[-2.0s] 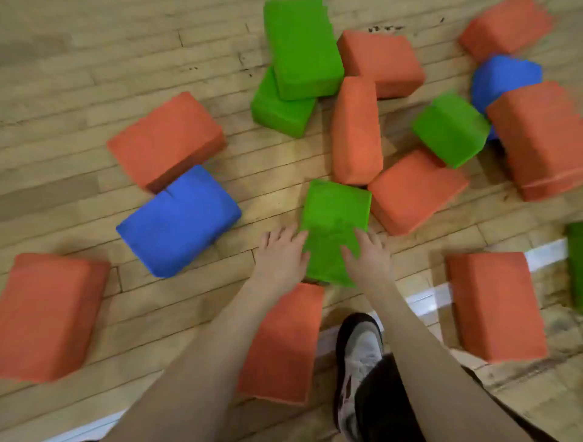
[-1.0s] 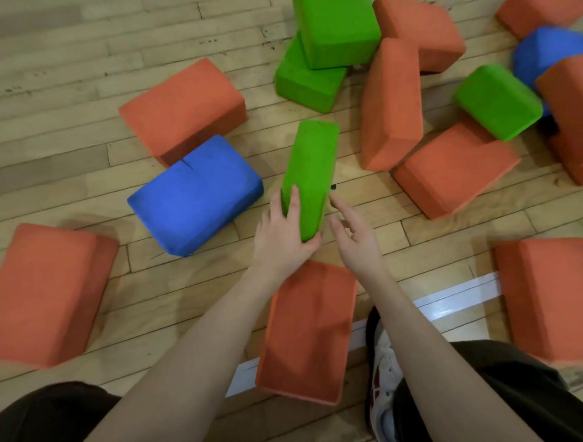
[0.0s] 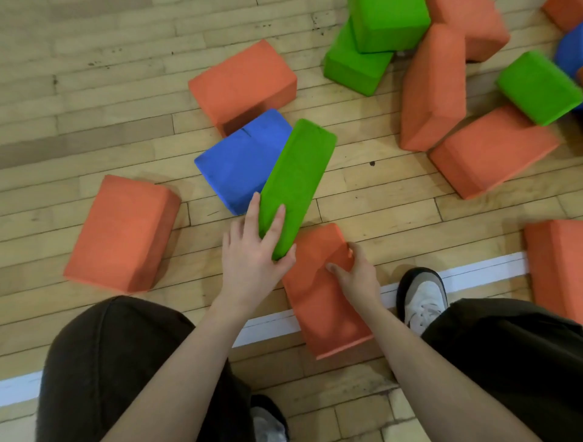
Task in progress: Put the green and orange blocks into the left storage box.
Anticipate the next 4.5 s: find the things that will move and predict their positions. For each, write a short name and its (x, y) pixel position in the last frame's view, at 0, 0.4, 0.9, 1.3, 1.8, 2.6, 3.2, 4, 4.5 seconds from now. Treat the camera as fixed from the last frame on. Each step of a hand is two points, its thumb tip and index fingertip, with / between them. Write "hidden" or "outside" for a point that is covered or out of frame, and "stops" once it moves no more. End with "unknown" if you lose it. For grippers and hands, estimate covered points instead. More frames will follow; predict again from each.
green foam block: (296, 185) (302, 192) (298, 170) outside hidden hidden outside outside outside
orange foam block: (325, 291) (342, 273) (354, 238) (551, 6) hidden hidden hidden outside outside
left hand: (292, 244)/(280, 210) (304, 248)/(293, 213) (299, 220)/(285, 191) outside unknown
right hand: (328, 262)/(347, 242) (341, 242)/(367, 221) (335, 216)/(343, 182) outside unknown

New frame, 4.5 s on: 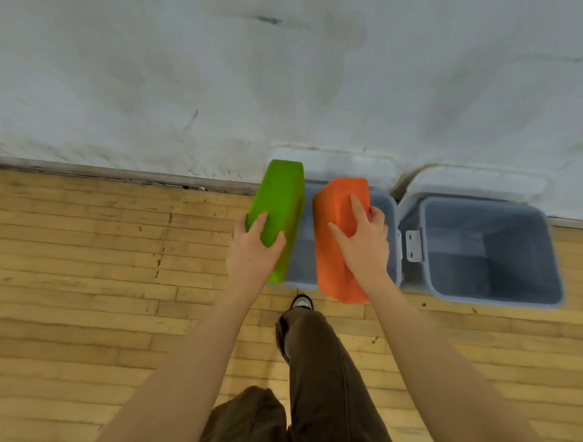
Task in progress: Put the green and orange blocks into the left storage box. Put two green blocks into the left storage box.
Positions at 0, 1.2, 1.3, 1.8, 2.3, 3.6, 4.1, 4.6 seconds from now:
green foam block: (277, 214) (289, 243) stops
orange foam block: (342, 239) (343, 225) stops
left hand: (281, 231)/(264, 212) outside outside unknown
right hand: (334, 222)/(355, 196) outside outside unknown

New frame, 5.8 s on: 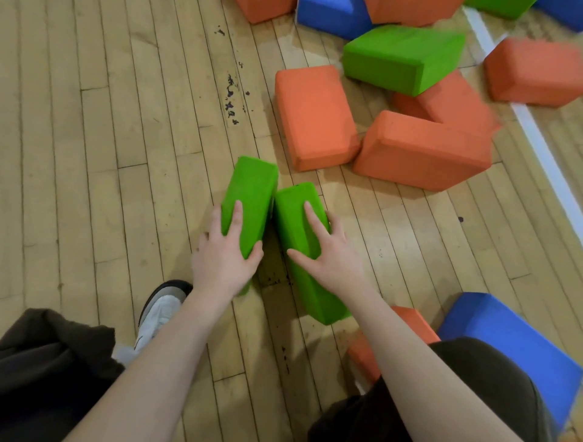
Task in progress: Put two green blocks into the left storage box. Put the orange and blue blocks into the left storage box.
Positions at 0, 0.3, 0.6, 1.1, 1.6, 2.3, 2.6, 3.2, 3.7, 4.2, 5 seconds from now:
green foam block: (247, 208) (248, 199) (205, 107) outside hidden hidden hidden hidden hidden hidden hidden
green foam block: (310, 252) (308, 235) (297, 156) hidden hidden hidden hidden hidden hidden hidden hidden
left hand: (261, 239)/(235, 197) (251, 208)/(227, 163) outside unknown
right hand: (287, 249)/(307, 200) (286, 218)/(305, 178) outside unknown

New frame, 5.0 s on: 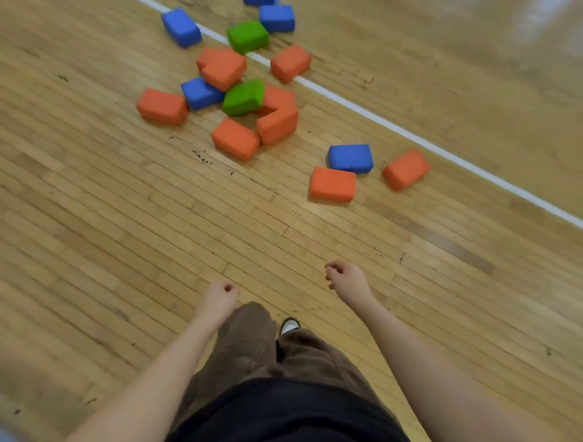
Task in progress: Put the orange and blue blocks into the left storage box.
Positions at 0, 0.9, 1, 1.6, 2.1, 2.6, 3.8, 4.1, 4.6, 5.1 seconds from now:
orange foam block: (332, 184) (332, 184) (332, 184) (332, 185) (329, 183) (323, 167) (316, 138) (319, 133) (320, 135) (308, 142)
blue foam block: (350, 158) (350, 158) (350, 158) (350, 158) (350, 158) (350, 158) (350, 158) (351, 151) (350, 152) (328, 158)
left hand: (236, 284)/(240, 293) (303, 123)/(302, 128) (313, 133)/(311, 135) (325, 191)/(329, 175) (319, 189)/(325, 173) (318, 161)/(317, 158) (313, 137)/(307, 130) (317, 137)/(311, 132) (317, 141)/(312, 132) (310, 144)/(306, 134)
right hand: (330, 266)/(324, 266) (333, 141)/(331, 144) (334, 149)/(334, 151) (333, 197)/(341, 175) (330, 195)/(335, 178) (328, 168)/(331, 165) (330, 127)/(332, 120) (334, 146)/(342, 139) (340, 147)/(342, 141) (324, 148)/(327, 139)

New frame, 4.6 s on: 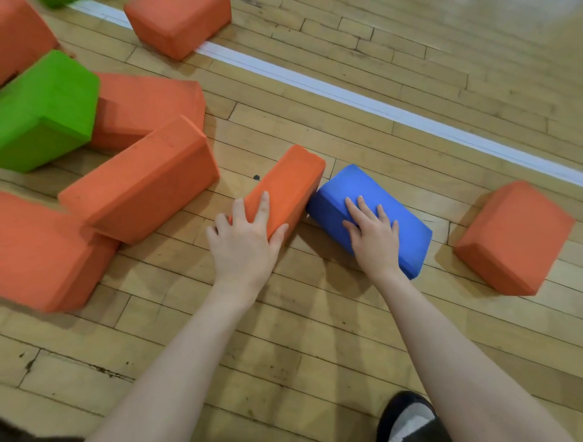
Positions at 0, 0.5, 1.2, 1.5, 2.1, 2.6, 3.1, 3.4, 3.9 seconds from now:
orange foam block: (282, 194) (250, 227) (237, 202) hidden hidden hidden hidden hidden hidden
blue foam block: (369, 219) (318, 262) (323, 244) hidden hidden hidden hidden hidden hidden
left hand: (280, 230)/(257, 201) (254, 258)/(236, 219) (246, 242)/(216, 187) unknown
right hand: (347, 220)/(348, 200) (306, 250)/(309, 217) (301, 245)/(310, 192) unknown

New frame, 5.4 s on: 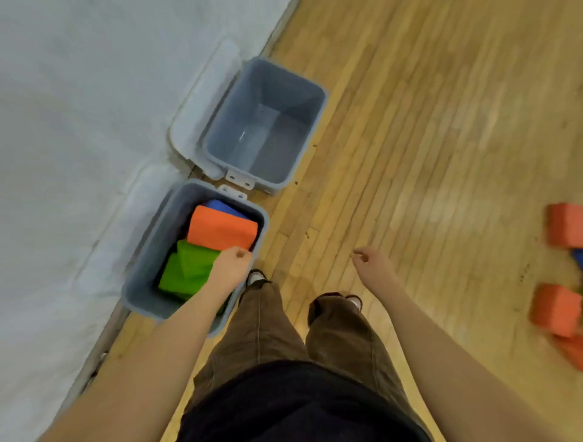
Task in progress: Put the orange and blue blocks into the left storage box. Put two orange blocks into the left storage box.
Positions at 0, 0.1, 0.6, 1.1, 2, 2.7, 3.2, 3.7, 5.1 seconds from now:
orange foam block: (556, 309) (556, 309) (556, 309) (556, 309) (556, 309) (552, 311) (546, 312) (557, 310) outside
orange foam block: (571, 350) (571, 350) (571, 350) (571, 350) (571, 350) (571, 350) (571, 350) (571, 350) outside
left hand: (247, 255)/(249, 263) (277, 254)/(278, 264) (516, 305)/(500, 305) outside outside outside outside outside outside
right hand: (355, 253)/(353, 248) (390, 279)/(388, 272) (543, 400)/(529, 391) outside outside outside (573, 309)/outside outside outside

